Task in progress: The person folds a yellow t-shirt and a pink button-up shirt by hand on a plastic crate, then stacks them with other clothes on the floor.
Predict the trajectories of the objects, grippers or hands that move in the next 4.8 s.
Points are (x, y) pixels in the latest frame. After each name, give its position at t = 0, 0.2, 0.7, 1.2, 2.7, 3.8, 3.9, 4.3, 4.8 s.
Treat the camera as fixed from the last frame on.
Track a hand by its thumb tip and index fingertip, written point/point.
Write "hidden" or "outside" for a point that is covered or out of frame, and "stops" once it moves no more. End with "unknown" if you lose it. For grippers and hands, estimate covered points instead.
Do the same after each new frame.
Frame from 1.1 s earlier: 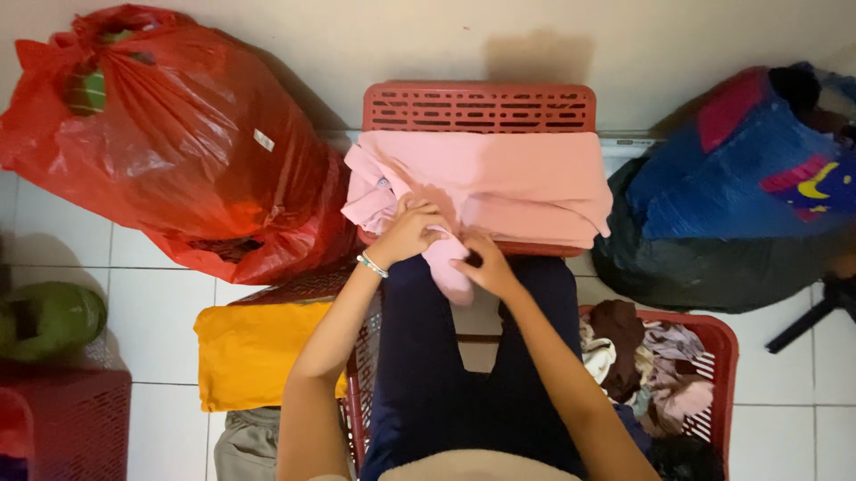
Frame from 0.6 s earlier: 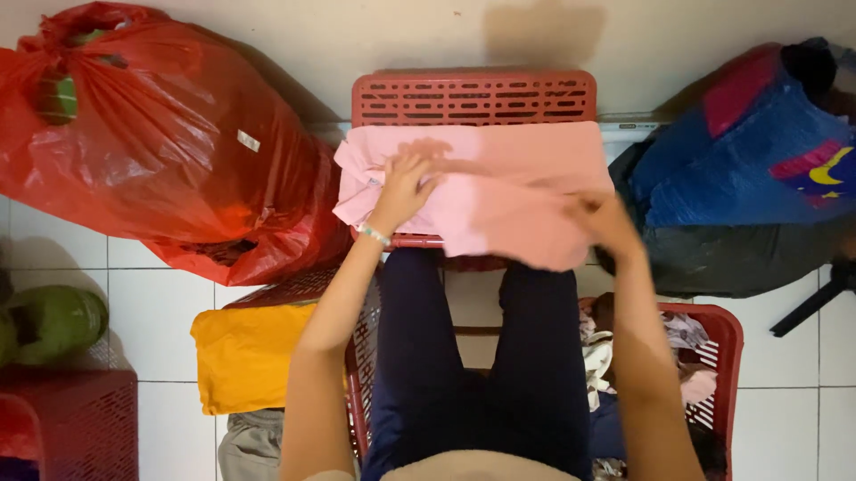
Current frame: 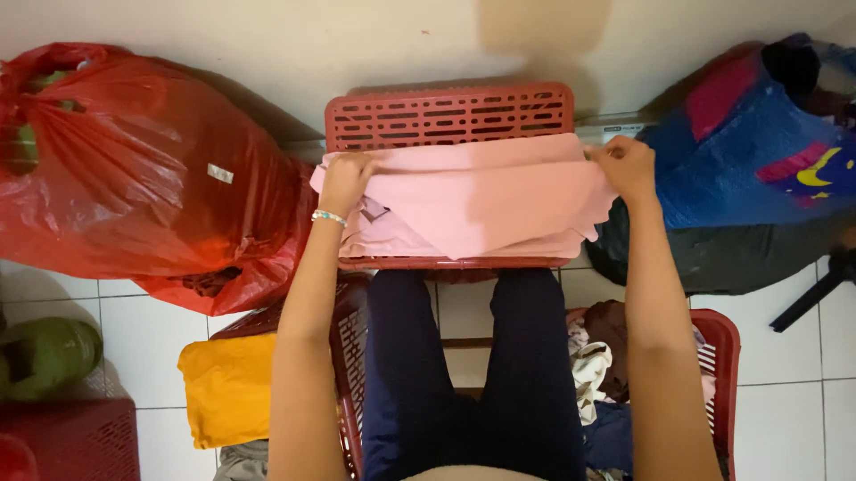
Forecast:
pink button-up shirt: (461, 200) (459, 199) (461, 208) (457, 211) (465, 208) (411, 192) (408, 192) (407, 204) (413, 196)
left hand: (375, 162)/(374, 161) (372, 164)/(363, 166) (369, 170)/(362, 165) (396, 172)/(388, 150) (554, 226)/(558, 193) (421, 187)/(431, 172) (413, 188)/(423, 173) (385, 192)/(395, 174) (359, 183)/(373, 163)
right hand: (592, 153)/(604, 158) (610, 159)/(598, 173) (605, 187)/(606, 199) (594, 197)/(577, 201) (617, 223)/(602, 210) (407, 228)/(400, 195) (438, 207)/(441, 174) (469, 205)/(499, 176) (478, 203)/(507, 179)

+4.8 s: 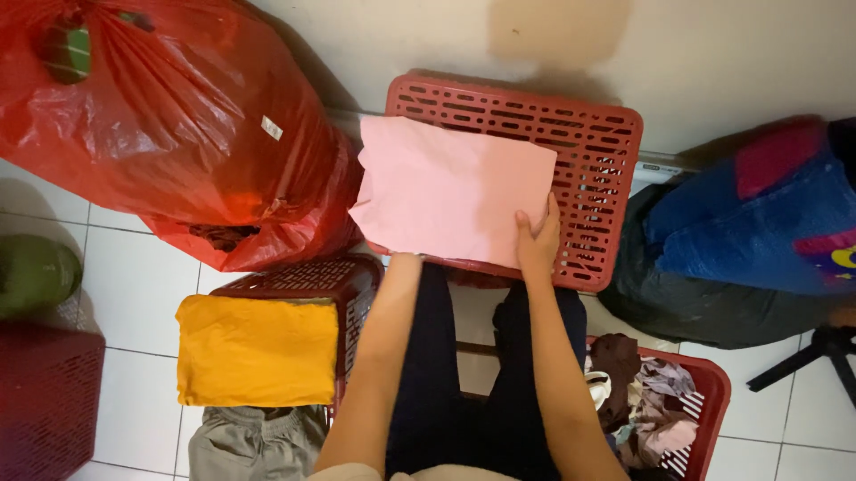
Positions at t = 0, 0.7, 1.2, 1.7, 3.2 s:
pink button-up shirt: (455, 191) (456, 190) (456, 184) (463, 187) (279, 366)
left hand: (406, 166)/(421, 148) (432, 173)/(427, 159) (421, 156)/(413, 123) (430, 197)/(429, 170) (230, 397)/(237, 380)
right hand: (520, 213)/(553, 194) (498, 197)/(530, 162) (495, 183)/(518, 153) (525, 195)/(561, 194) (356, 372)/(334, 366)

